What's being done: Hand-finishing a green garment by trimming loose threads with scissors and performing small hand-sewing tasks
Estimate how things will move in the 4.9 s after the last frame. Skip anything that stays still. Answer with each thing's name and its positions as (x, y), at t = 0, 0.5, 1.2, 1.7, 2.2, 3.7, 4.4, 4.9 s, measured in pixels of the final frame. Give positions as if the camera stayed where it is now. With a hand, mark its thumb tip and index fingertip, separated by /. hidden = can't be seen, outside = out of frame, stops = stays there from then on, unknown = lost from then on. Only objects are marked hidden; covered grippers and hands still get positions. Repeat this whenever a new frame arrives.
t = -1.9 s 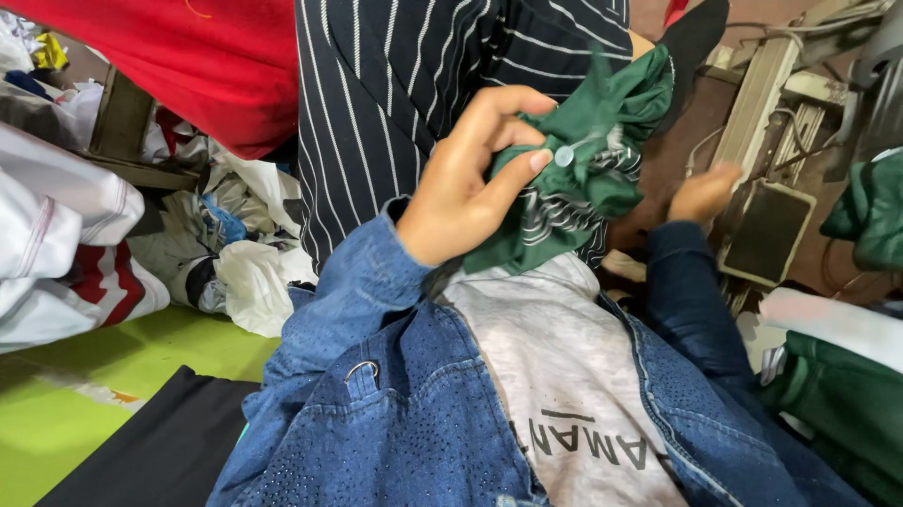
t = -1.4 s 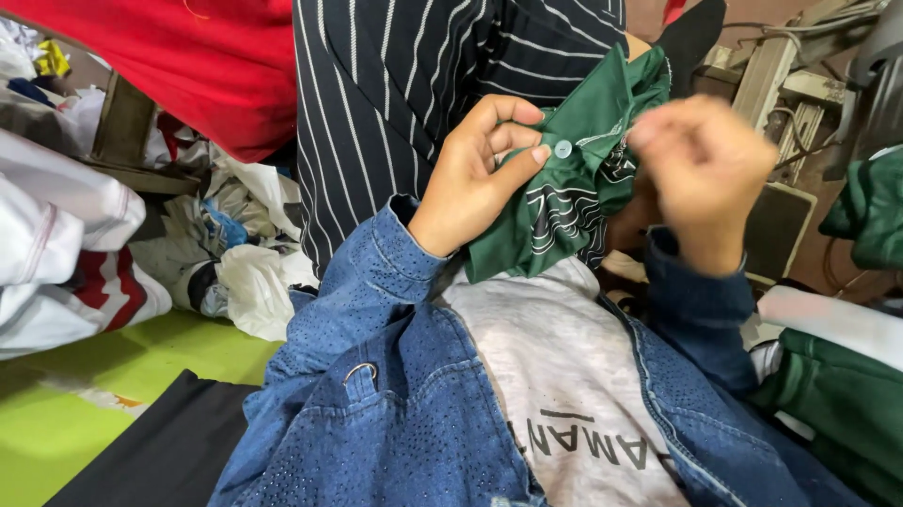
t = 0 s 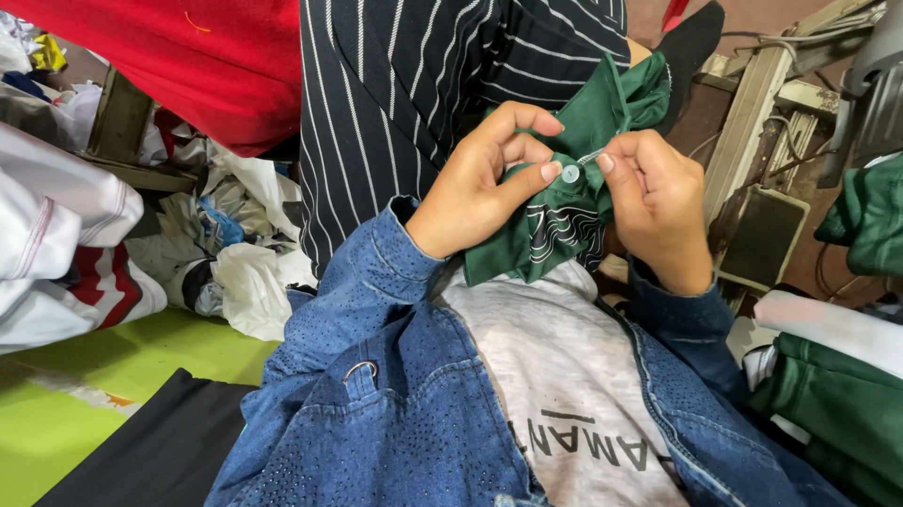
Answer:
sewing needle with thread: (593, 156) (596, 149) (596, 151) (597, 152) (610, 148) (618, 163) (618, 161) (615, 157)
left hand: (552, 166)/(558, 120) (548, 160)/(575, 155) (555, 165)/(577, 155) (558, 163)/(571, 149) (569, 196)/(561, 139) (563, 163)/(569, 137) (569, 179)/(570, 142) (567, 177)/(568, 141)
right hand: (605, 152)/(599, 157) (612, 148)/(609, 156) (614, 148)/(609, 156) (611, 151)/(605, 159) (630, 141)/(623, 149) (626, 159)/(625, 167) stops

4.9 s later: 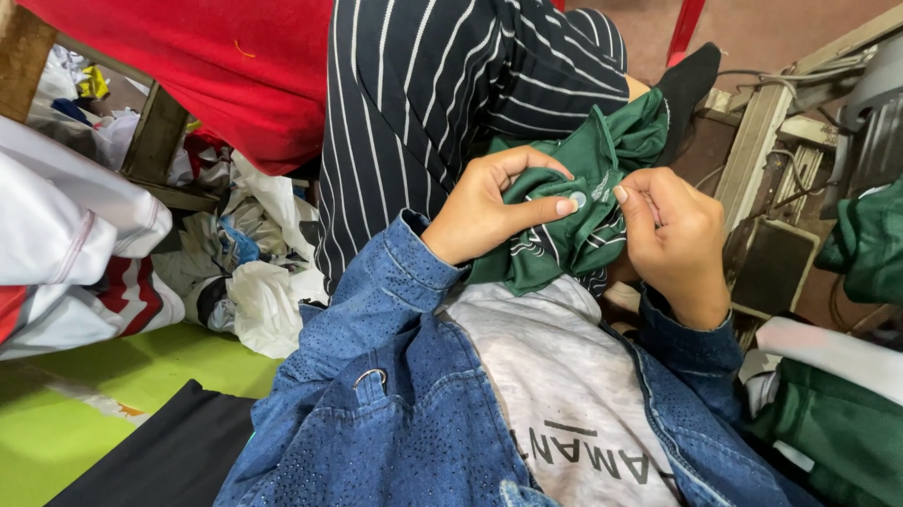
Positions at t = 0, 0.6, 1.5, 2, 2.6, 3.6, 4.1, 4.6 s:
sewing needle with thread: (615, 186) (615, 189) (613, 164) (583, 190) (587, 207) (586, 222) (583, 203) (589, 206)
left hand: (569, 203)/(570, 171) (566, 201)/(566, 168) (556, 189)/(555, 157) (557, 189)/(557, 156) (562, 207)/(567, 176) (565, 222)/(571, 202) (562, 208)/(566, 188) (560, 206)/(564, 186)
right hand: (622, 186)/(620, 193) (622, 187)/(622, 194) (633, 179)/(614, 167) (607, 190)/(594, 186) (604, 204)/(592, 202) (611, 219)/(590, 214) (605, 209)/(590, 199) (618, 206)/(599, 200)

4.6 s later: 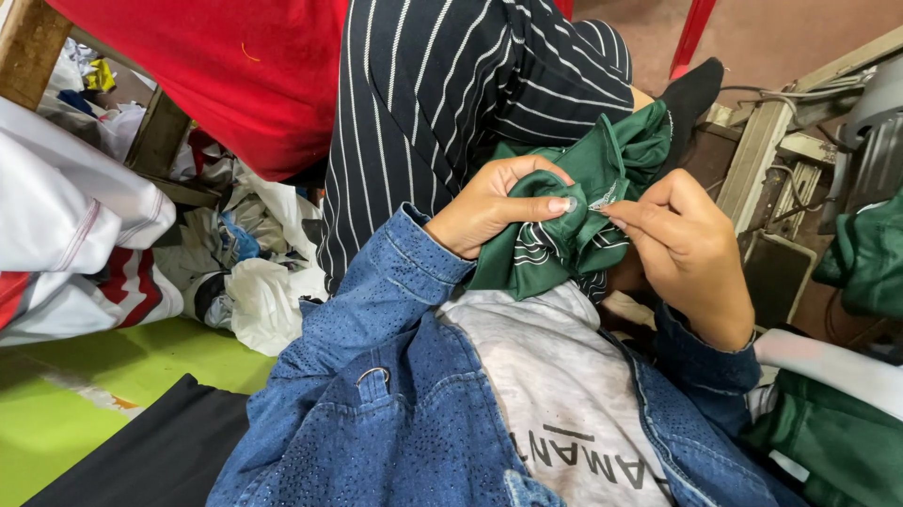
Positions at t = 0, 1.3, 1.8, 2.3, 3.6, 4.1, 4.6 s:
left hand: (565, 208)/(570, 188) (565, 202)/(580, 167) (564, 202)/(577, 189) (569, 215)/(575, 190) (565, 202)/(567, 176) (564, 203)/(572, 181) (566, 199)/(569, 172)
right hand: (623, 210)/(604, 203) (618, 209)/(601, 200) (614, 211)/(602, 206) (613, 211)/(601, 208) (597, 208)/(586, 206) (596, 212)/(583, 207) (600, 200)/(590, 199)

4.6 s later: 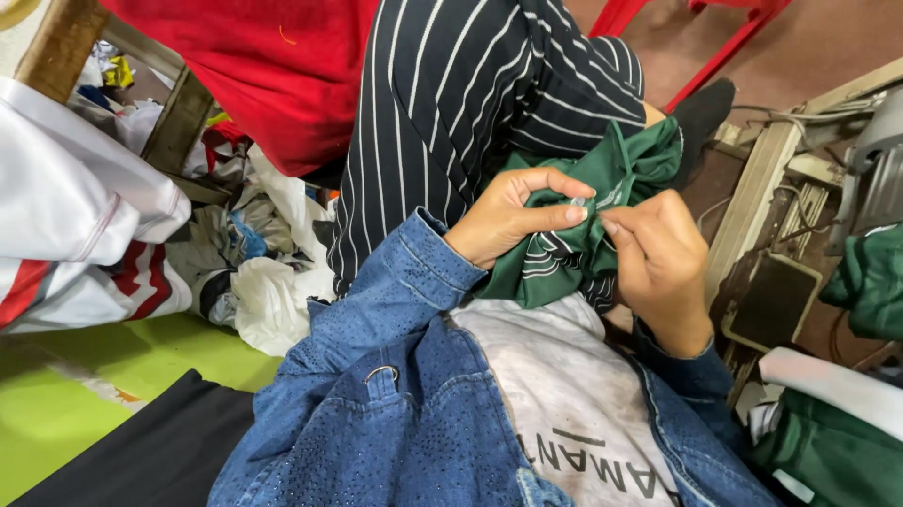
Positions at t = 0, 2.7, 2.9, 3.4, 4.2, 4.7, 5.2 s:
green garment with white print and button: (587, 220) (585, 213) (586, 215) (584, 213) (581, 208) (592, 183) (587, 185)
sewing needle with thread: (597, 213) hidden hidden (625, 194) (581, 202) (576, 198) (601, 212)
left hand: (578, 212)/(582, 186) (552, 183)/(553, 173) (575, 195)/(577, 163) (563, 192)/(562, 171) (561, 195)/(566, 171) (563, 208)/(574, 188) (579, 225)/(613, 234)
right hand: (612, 214)/(602, 212) outside/(892, 250) (828, 226)/(809, 214) (650, 205)/(634, 193) (602, 211)/(597, 213) (576, 206)/(573, 204) (602, 213)/(600, 213)

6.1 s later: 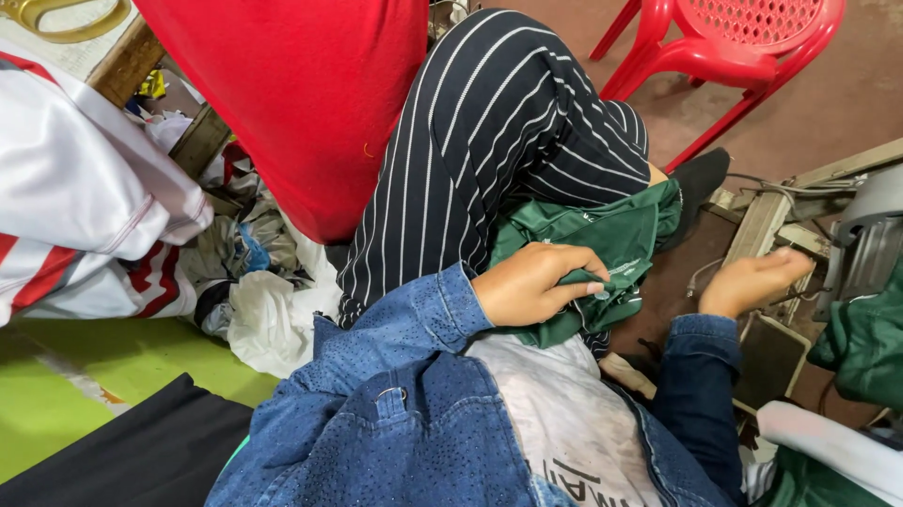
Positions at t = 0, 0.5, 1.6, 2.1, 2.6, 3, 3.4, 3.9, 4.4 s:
green garment with white print and button: (593, 251) (591, 253) (592, 256) (602, 253) (612, 252) (605, 251) (582, 250) stops
left hand: (599, 289)/(603, 282) (588, 250)/(591, 237) (588, 256)/(603, 220) (573, 284)/(581, 233) (593, 270)/(586, 271) (589, 225)/(612, 249) (579, 224)/(577, 208) stops
right hand: (790, 256)/(781, 255) (771, 318)/(769, 307) (587, 293)/(587, 274) (682, 247)/(694, 252) (699, 251)/(693, 254) (651, 260)/(650, 276) (612, 255)/(612, 249) (677, 246)/(670, 236) (603, 248)/(603, 242)

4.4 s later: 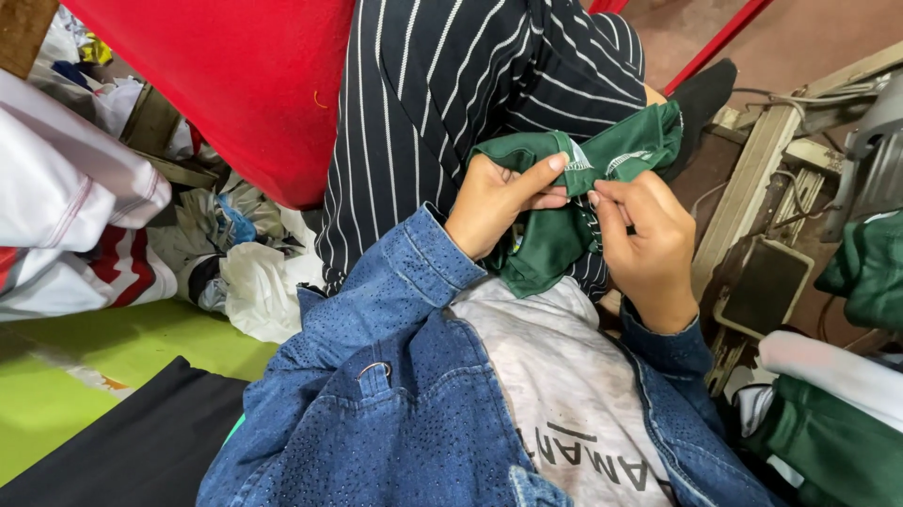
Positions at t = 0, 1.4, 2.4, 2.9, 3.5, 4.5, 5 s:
green garment with white print and button: (578, 190) (597, 195) (585, 196) (585, 194) (584, 191) (584, 198) (583, 199)
sewing needle with thread: (590, 187) hidden hidden hidden hidden (614, 176) (601, 187)
left hand: (562, 162)/(564, 153) (598, 240)/(581, 131) (582, 208)/(589, 192) (588, 212)/(593, 186) (585, 206)/(589, 183) (578, 186)/(574, 157) (574, 184)/(571, 154)
right hand: (595, 190)/(595, 183) (610, 223)/(630, 247) (594, 210)/(598, 215) (593, 208)/(597, 213) (591, 206)/(597, 208) (641, 179)/(623, 165) (623, 194)/(611, 186)

